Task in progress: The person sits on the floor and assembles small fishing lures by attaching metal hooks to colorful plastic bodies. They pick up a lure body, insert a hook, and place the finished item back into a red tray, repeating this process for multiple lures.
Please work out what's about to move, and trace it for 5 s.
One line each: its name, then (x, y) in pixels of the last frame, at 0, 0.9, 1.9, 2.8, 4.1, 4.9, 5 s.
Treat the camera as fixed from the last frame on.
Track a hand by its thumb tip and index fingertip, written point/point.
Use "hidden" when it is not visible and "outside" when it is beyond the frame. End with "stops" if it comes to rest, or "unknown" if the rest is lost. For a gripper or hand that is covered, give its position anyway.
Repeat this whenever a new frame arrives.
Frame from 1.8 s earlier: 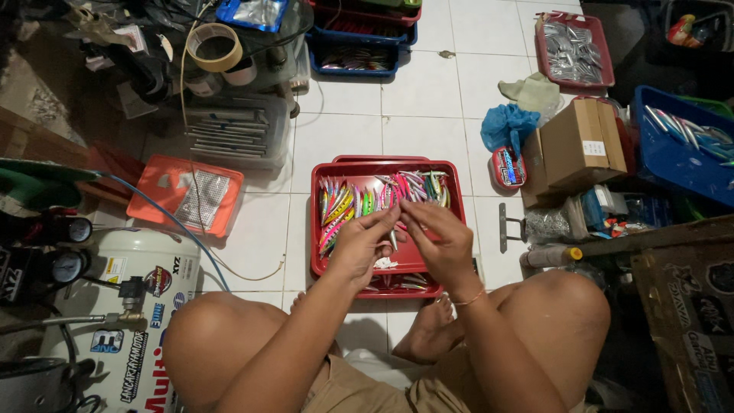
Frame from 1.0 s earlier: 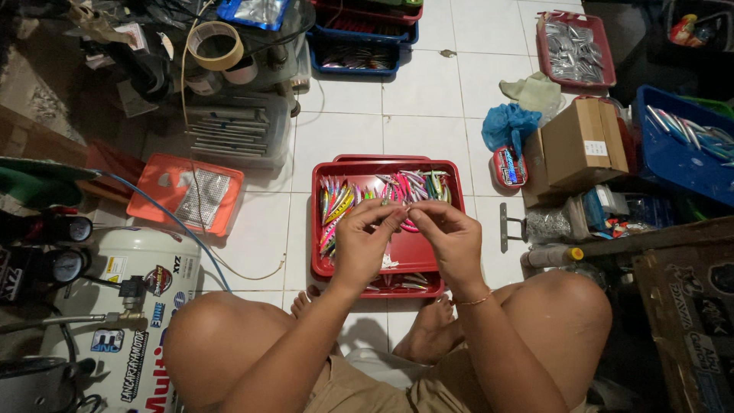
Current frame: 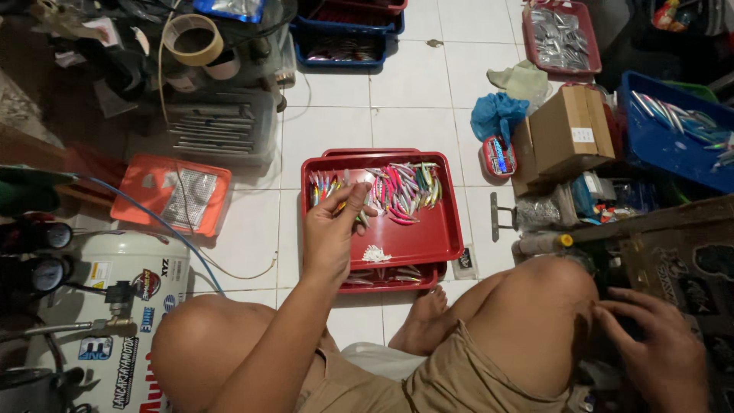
yellow-green and white fishing lure: (357, 212) (357, 215) (361, 212) (362, 215) (385, 209) stops
left hand: (362, 188)/(367, 186) (379, 198)/(378, 195) (385, 209)/(385, 199) (387, 207)/(387, 200) (397, 220)/(395, 216) (384, 207)/(381, 196) (384, 206)/(383, 195)
right hand: (601, 313)/(600, 304) (467, 213)/(480, 205) (536, 261)/(532, 277) (588, 319)/(591, 312) (406, 221)/(403, 212) (406, 213)/(401, 206) (405, 213)/(401, 207)

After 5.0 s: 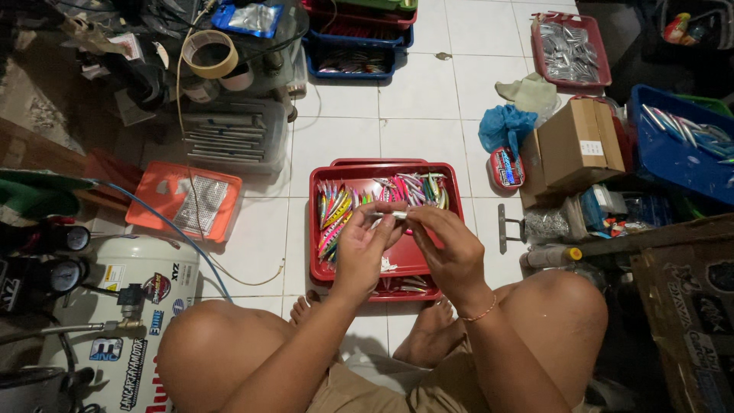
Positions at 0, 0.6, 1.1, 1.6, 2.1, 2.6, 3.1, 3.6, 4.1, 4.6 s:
yellow-green and white fishing lure: (395, 215) (392, 219) (399, 225) (403, 208) (369, 232) (349, 246) (350, 251) hidden hidden hidden
left hand: (391, 217)/(390, 206) (398, 223)/(391, 211) (406, 230)/(397, 218) (390, 215)/(387, 212) (366, 234)/(362, 237) (342, 259)/(346, 266) (340, 257)/(344, 263) (350, 251)/(348, 255) stops
right hand: (411, 224)/(407, 218) (407, 226)/(403, 220) (408, 228)/(418, 223) (422, 212)/(425, 203) (422, 215)/(420, 211) (405, 243)/(402, 236) (383, 273)/(381, 270) (403, 243)/(401, 236) (387, 268)/(386, 263) (401, 275)/(400, 269)

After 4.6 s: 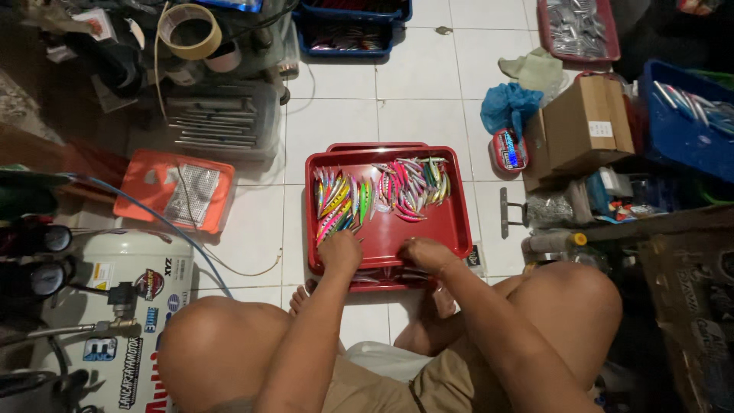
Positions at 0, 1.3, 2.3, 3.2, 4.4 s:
bright pink fishing lure: hidden (409, 202) (372, 207) (371, 208) (397, 229)
left hand: (352, 242)/(349, 246) (396, 197)/(399, 210) (365, 199)/(364, 183) (364, 200)/(363, 185) (405, 223)/(405, 214)
right hand: (402, 264)/(401, 258) (401, 194)/(401, 180) (438, 235)/(439, 239) (439, 237)/(434, 239) (415, 219)/(412, 209)

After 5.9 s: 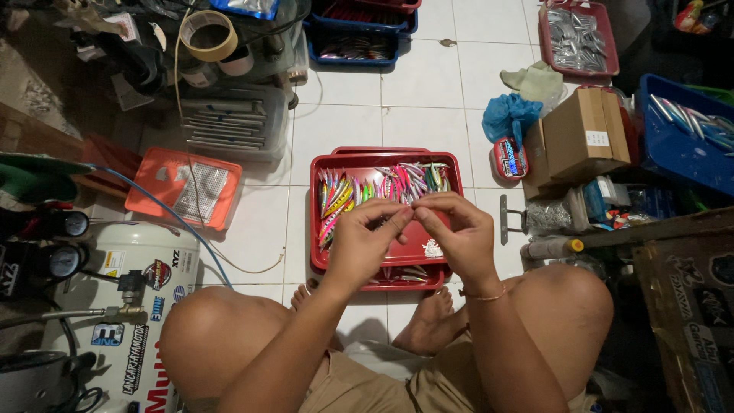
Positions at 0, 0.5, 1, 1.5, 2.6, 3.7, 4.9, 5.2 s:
bright pink fishing lure: (399, 220) (401, 219) (382, 216) (386, 216) (406, 219) (407, 205) (410, 215) (412, 211)
left hand: (409, 213)/(411, 207) (412, 210)/(413, 205) (393, 197)/(399, 194) (396, 196)/(400, 193) (410, 221)/(415, 217) (391, 205)/(391, 195) (416, 219)/(398, 203) (407, 211)/(400, 197)
right hand: (418, 211)/(418, 205) (422, 210)/(424, 205) (554, 265)/(551, 259) (610, 322)/(608, 312) (419, 221)/(415, 211) (424, 214)/(421, 204) (421, 219)/(431, 211) (422, 214)/(430, 210)

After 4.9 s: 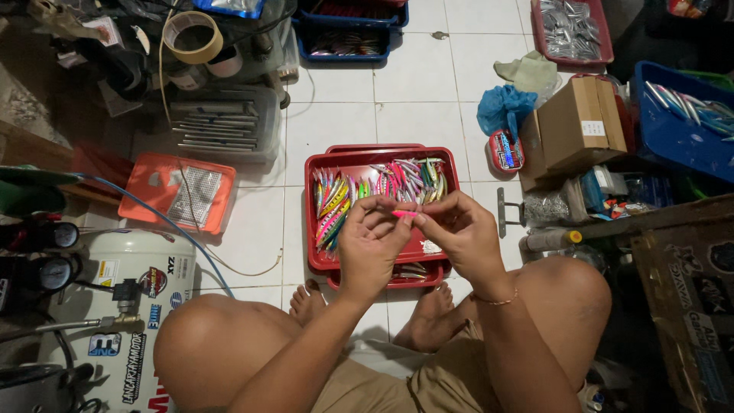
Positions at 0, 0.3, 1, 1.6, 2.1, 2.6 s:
bright pink fishing lure: (404, 213) (405, 210) (352, 242) (353, 247) hidden hidden
pale pink and silver fishing lure: hidden hidden hidden (404, 216) (407, 200) (379, 196)
left hand: (410, 218)/(390, 202) (400, 211)/(393, 196) (344, 250)/(345, 253) (333, 247)/(337, 251) (398, 208)/(405, 192) (375, 168)/(402, 167)
right hand: (415, 217)/(425, 209) (416, 212)/(423, 208) (418, 211)/(419, 209) (409, 228)/(413, 222) (405, 193)/(403, 188) (430, 232)/(435, 233)

